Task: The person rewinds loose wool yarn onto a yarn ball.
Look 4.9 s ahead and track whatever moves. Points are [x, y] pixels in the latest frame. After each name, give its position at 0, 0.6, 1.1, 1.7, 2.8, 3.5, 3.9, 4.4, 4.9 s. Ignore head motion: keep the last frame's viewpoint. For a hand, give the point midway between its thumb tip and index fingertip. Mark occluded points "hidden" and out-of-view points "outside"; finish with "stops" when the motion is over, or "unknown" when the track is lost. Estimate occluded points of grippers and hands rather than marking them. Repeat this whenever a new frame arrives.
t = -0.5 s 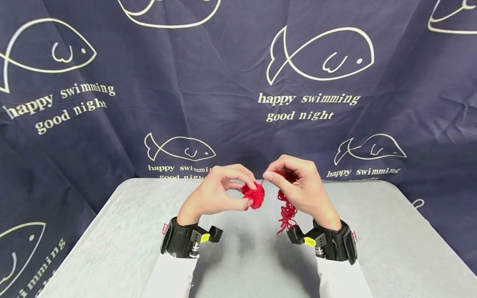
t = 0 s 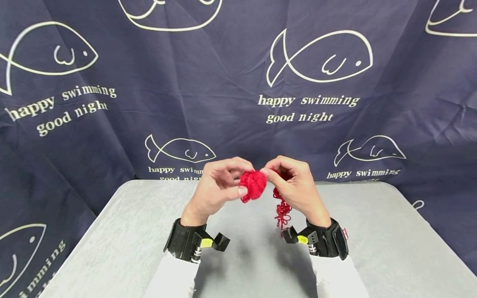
red yarn ball: [253, 185] [247, 170] [247, 162] [229, 149] [252, 213] [248, 185] [226, 158] [218, 150] [231, 164]
loose tangle of red yarn: [282, 208] [278, 210] [283, 210] [278, 218] [296, 198] [287, 209] [282, 212] [281, 217] [286, 219]
left hand: [248, 183] [240, 167] [237, 159] [223, 145] [253, 215] [237, 184] [216, 154] [215, 148] [234, 165]
right hand: [260, 175] [255, 177] [257, 175] [248, 185] [299, 153] [267, 162] [256, 174] [250, 186] [262, 188]

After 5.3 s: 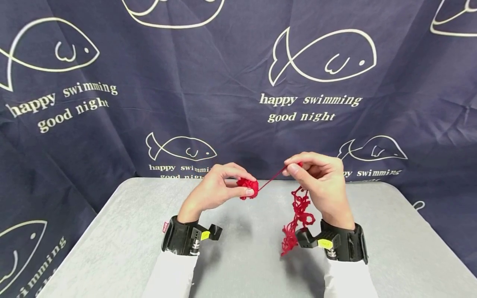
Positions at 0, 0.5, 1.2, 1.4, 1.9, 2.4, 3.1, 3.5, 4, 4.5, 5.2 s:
red yarn ball: [248, 188] [272, 212] [247, 162] [237, 154] [229, 149] [245, 166] [264, 206] [254, 171] [230, 147] [243, 157] [261, 194]
loose tangle of red yarn: [297, 220] [297, 209] [283, 217] [279, 220] [277, 221] [281, 224] [293, 215] [284, 217] [274, 221] [274, 217] [281, 221]
left hand: [252, 190] [271, 217] [236, 160] [227, 151] [221, 143] [247, 165] [263, 205] [245, 169] [223, 146] [243, 158] [257, 190]
right hand: [286, 166] [303, 146] [262, 167] [254, 179] [248, 189] [256, 182] [288, 153] [268, 162] [244, 183] [250, 181] [265, 169]

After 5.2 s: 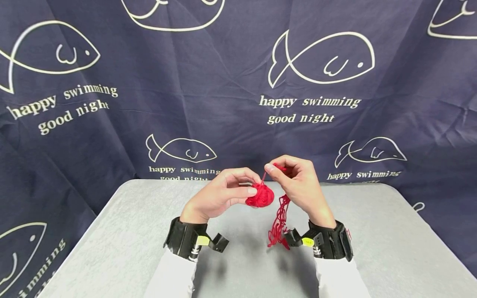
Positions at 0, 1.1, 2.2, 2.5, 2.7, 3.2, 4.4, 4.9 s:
red yarn ball: [261, 195] [226, 150] [257, 193] [268, 199] [268, 197] [270, 199] [234, 164] [257, 203]
loose tangle of red yarn: [280, 223] [273, 228] [288, 217] [287, 217] [289, 215] [285, 218] [283, 222] [287, 217]
left hand: [256, 191] [221, 148] [258, 196] [267, 203] [268, 203] [268, 199] [237, 164] [256, 208]
right hand: [264, 170] [251, 194] [280, 166] [279, 165] [281, 165] [275, 164] [265, 183] [278, 168]

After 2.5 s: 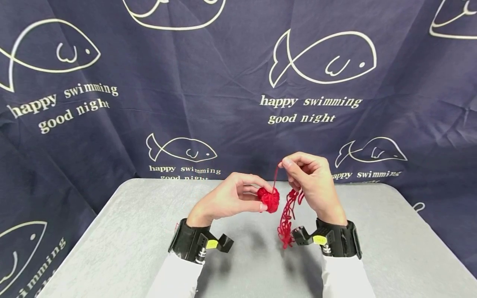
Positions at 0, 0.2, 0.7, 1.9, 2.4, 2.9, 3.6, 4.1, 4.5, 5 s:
red yarn ball: [269, 199] [268, 197] [271, 199] [235, 164] [257, 203] [256, 186] [231, 155] [260, 201] [253, 172] [234, 152]
loose tangle of red yarn: [288, 217] [290, 216] [286, 218] [283, 222] [288, 217] [283, 220] [276, 227] [287, 210] [282, 211] [273, 219]
left hand: [267, 203] [269, 203] [269, 199] [238, 163] [257, 208] [257, 186] [232, 154] [259, 201] [249, 170] [232, 151]
right hand: [280, 166] [282, 165] [276, 164] [266, 183] [279, 168] [266, 174] [252, 193] [271, 171] [261, 177] [252, 191]

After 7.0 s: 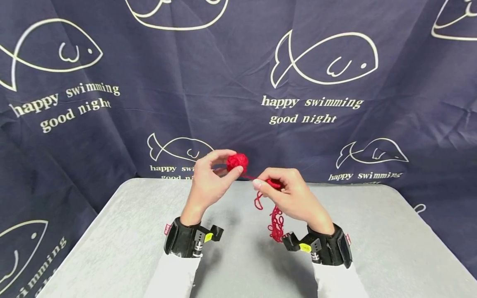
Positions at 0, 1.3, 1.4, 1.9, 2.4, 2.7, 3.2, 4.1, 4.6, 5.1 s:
red yarn ball: [238, 163] [238, 154] [234, 152] [242, 169] [259, 200] [259, 200] [249, 171] [226, 155] [245, 168] [263, 193]
loose tangle of red yarn: [276, 220] [267, 215] [265, 218] [271, 213] [285, 206] [279, 207] [272, 210] [269, 223] [280, 210] [294, 200]
left hand: [237, 162] [232, 152] [229, 150] [244, 169] [257, 200] [256, 201] [249, 168] [224, 151] [248, 166] [263, 188]
right hand: [253, 189] [247, 190] [245, 194] [257, 187] [267, 177] [263, 178] [257, 178] [244, 200] [262, 183] [278, 164]

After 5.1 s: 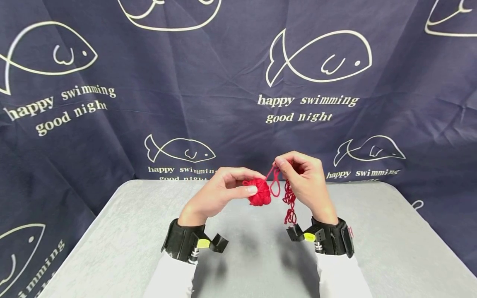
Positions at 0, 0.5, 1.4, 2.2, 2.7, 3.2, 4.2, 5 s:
red yarn ball: [259, 192] [248, 164] [229, 165] [212, 154] [189, 137] [222, 150] [231, 161] [260, 205]
loose tangle of red yarn: [289, 198] [277, 204] [284, 205] [284, 204] [298, 217] [288, 214] [286, 217] [277, 225]
left hand: [259, 187] [237, 163] [229, 165] [203, 147] [183, 135] [214, 148] [229, 161] [254, 204]
right hand: [273, 163] [258, 176] [266, 181] [271, 192] [293, 212] [249, 180] [259, 181] [263, 173]

